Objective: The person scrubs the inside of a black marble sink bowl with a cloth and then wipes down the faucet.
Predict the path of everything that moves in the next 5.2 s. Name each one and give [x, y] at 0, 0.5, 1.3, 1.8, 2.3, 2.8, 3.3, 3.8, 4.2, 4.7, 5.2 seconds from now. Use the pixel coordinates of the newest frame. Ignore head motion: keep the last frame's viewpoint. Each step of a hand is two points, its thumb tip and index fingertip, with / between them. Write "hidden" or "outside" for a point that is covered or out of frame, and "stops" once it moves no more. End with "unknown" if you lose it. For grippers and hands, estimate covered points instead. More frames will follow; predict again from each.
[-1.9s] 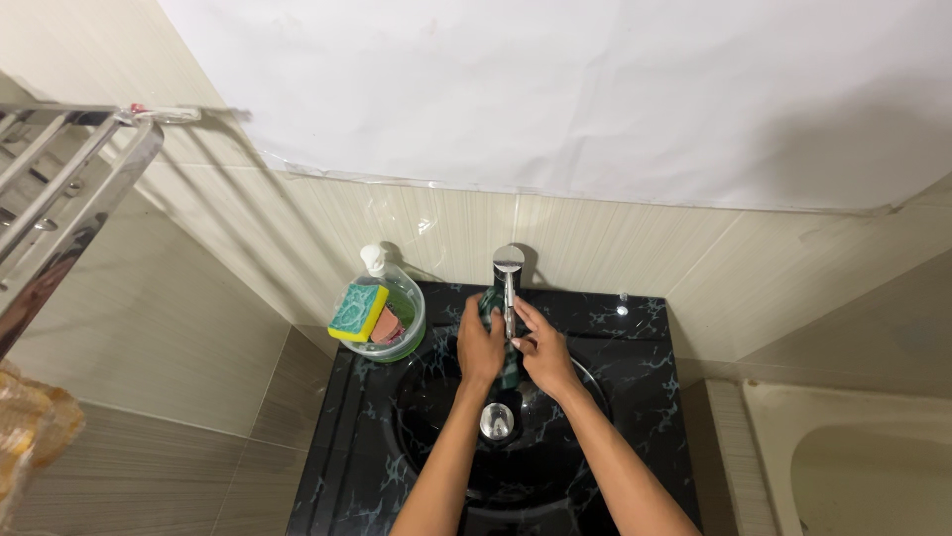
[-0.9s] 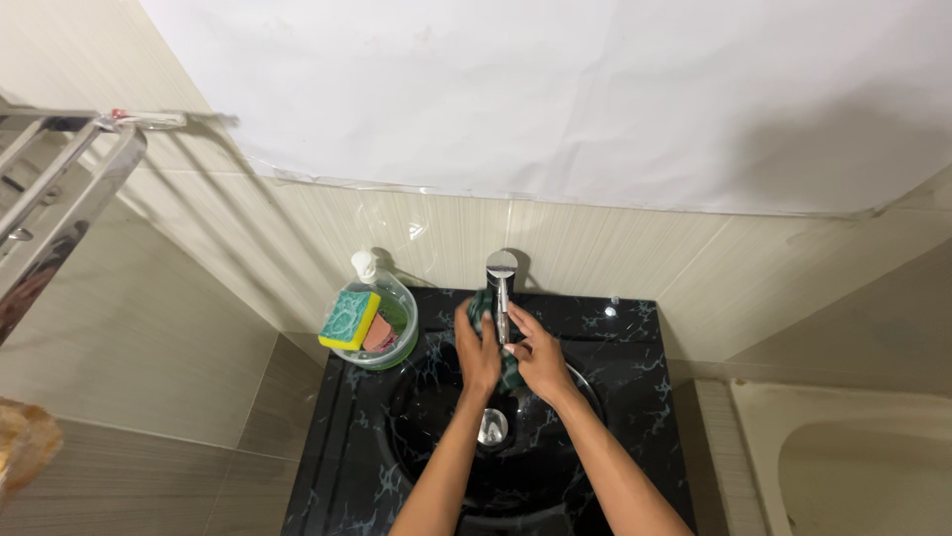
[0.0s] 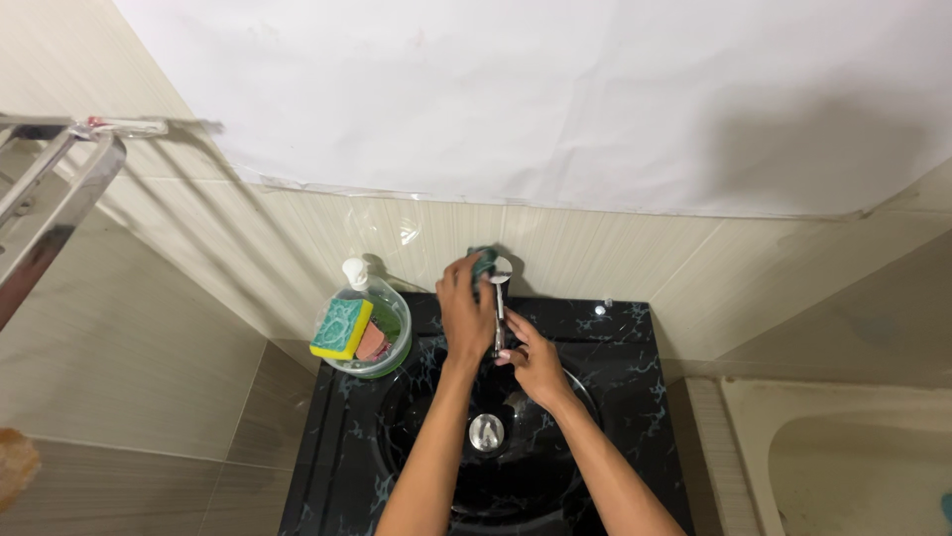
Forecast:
dark green plaid cloth: [480, 268] [480, 267] [476, 294] [428, 370] [468, 327] [471, 310] [472, 310] [473, 309] [474, 333] [475, 345] [474, 349]
left hand: [478, 278]/[473, 254] [490, 283]/[493, 257] [480, 305]/[478, 276] [489, 332]/[482, 273] [462, 312]/[452, 299] [475, 305]/[469, 298] [474, 306]/[467, 296] [473, 308]/[470, 300] [472, 319]/[469, 309] stops
right hand: [505, 355]/[504, 309] [504, 356]/[501, 310] [499, 359]/[517, 295] [506, 358]/[520, 268] [486, 362]/[500, 320] stops

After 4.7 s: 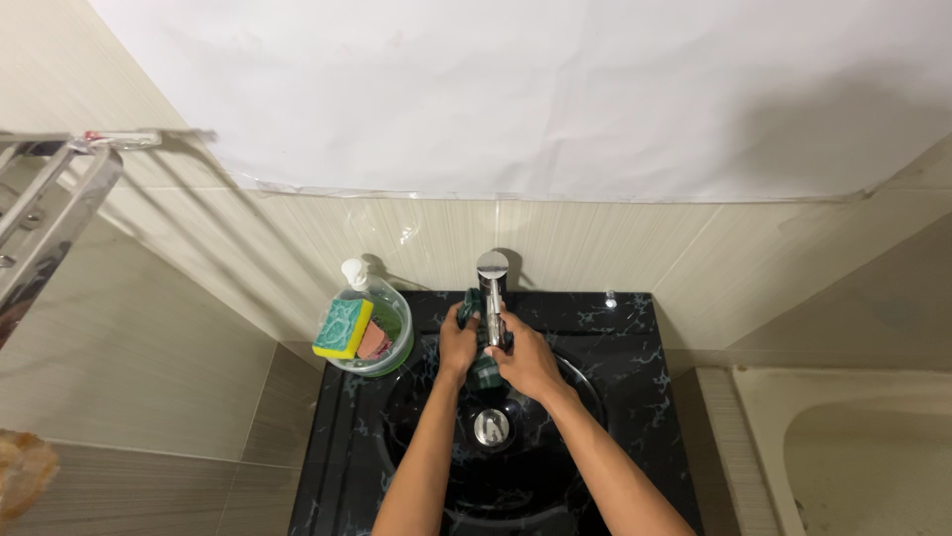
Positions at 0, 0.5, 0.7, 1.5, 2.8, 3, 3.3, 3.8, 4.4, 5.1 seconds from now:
dark green plaid cloth: [478, 339] [477, 344] [473, 303] [475, 309] [510, 369] [511, 367] stops
left hand: [476, 315]/[475, 305] [478, 316]/[476, 307] [475, 302]/[470, 291] [470, 301]/[471, 286] [479, 337]/[490, 336] [487, 355]/[493, 341] [499, 351]/[487, 328] [500, 349]/[490, 328] [500, 349]/[487, 334] [501, 351]/[486, 323]
right hand: [487, 353]/[498, 312] [488, 354]/[500, 313] [488, 355]/[499, 312] [491, 357]/[501, 314] [511, 335]/[513, 328] [514, 328]/[513, 320] [529, 325]/[510, 324] [513, 315]/[507, 308] [512, 315]/[506, 309] [516, 320]/[510, 315]

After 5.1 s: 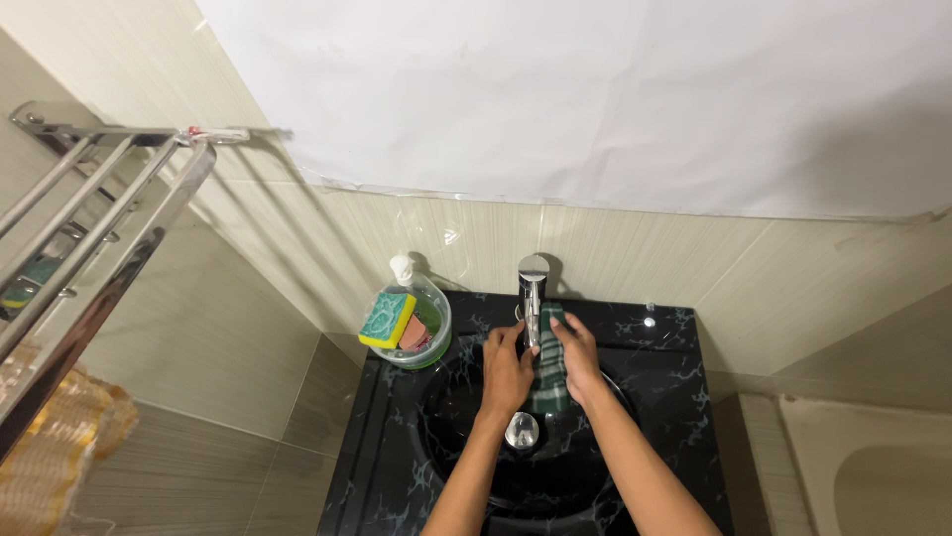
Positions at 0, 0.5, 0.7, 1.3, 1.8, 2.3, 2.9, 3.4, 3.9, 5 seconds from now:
dark green plaid cloth: [549, 362] [554, 363] [553, 329] stops
right hand: [553, 320]/[547, 316] [551, 321]/[544, 318] [558, 293]/[557, 285] stops

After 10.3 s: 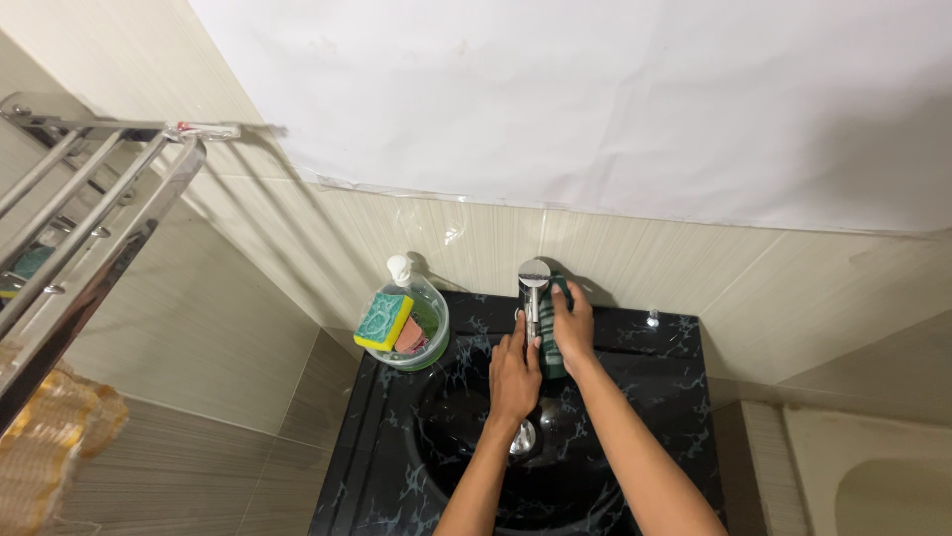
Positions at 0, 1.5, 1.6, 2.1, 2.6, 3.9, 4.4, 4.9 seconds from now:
dark green plaid cloth: [552, 328] [549, 363] [546, 370] [547, 373] [548, 361] [528, 340] [467, 399] [394, 461]
left hand: [535, 342]/[518, 313] [534, 348]/[521, 318] [534, 350]/[522, 322] [532, 352]/[520, 321] [532, 352]/[521, 321] [520, 360]/[524, 349] [469, 398]/[472, 386] [374, 432]/[364, 427]
right hand: [557, 285]/[556, 281] [551, 321]/[548, 316] [549, 331]/[548, 325] [550, 329]/[548, 325] [548, 320]/[550, 317] [533, 360]/[525, 334] [458, 432]/[478, 380] [404, 500]/[423, 430]

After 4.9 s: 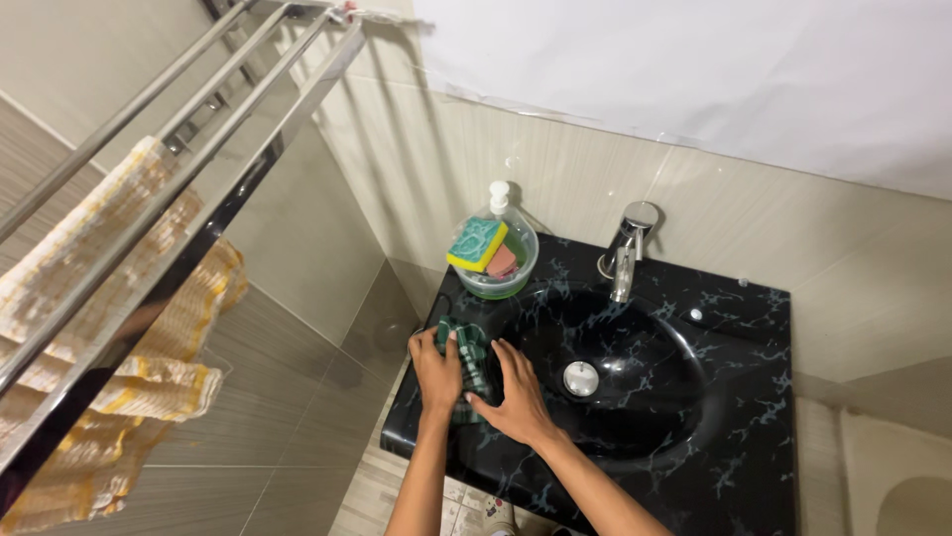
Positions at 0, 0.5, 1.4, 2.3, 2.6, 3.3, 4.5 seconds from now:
dark green plaid cloth: [466, 365] [461, 355] [467, 339] [469, 343] [450, 335] [448, 316] [469, 323]
left hand: [451, 334]/[440, 330] [466, 360]/[448, 327] [475, 352]/[464, 324] [486, 334]/[458, 313] [458, 340]/[443, 309] [452, 321]/[443, 284] [483, 331]/[468, 305]
right hand: [472, 399]/[497, 340] [473, 416]/[495, 360] [478, 421]/[496, 377] [481, 424]/[497, 381] [481, 419]/[497, 375] stops

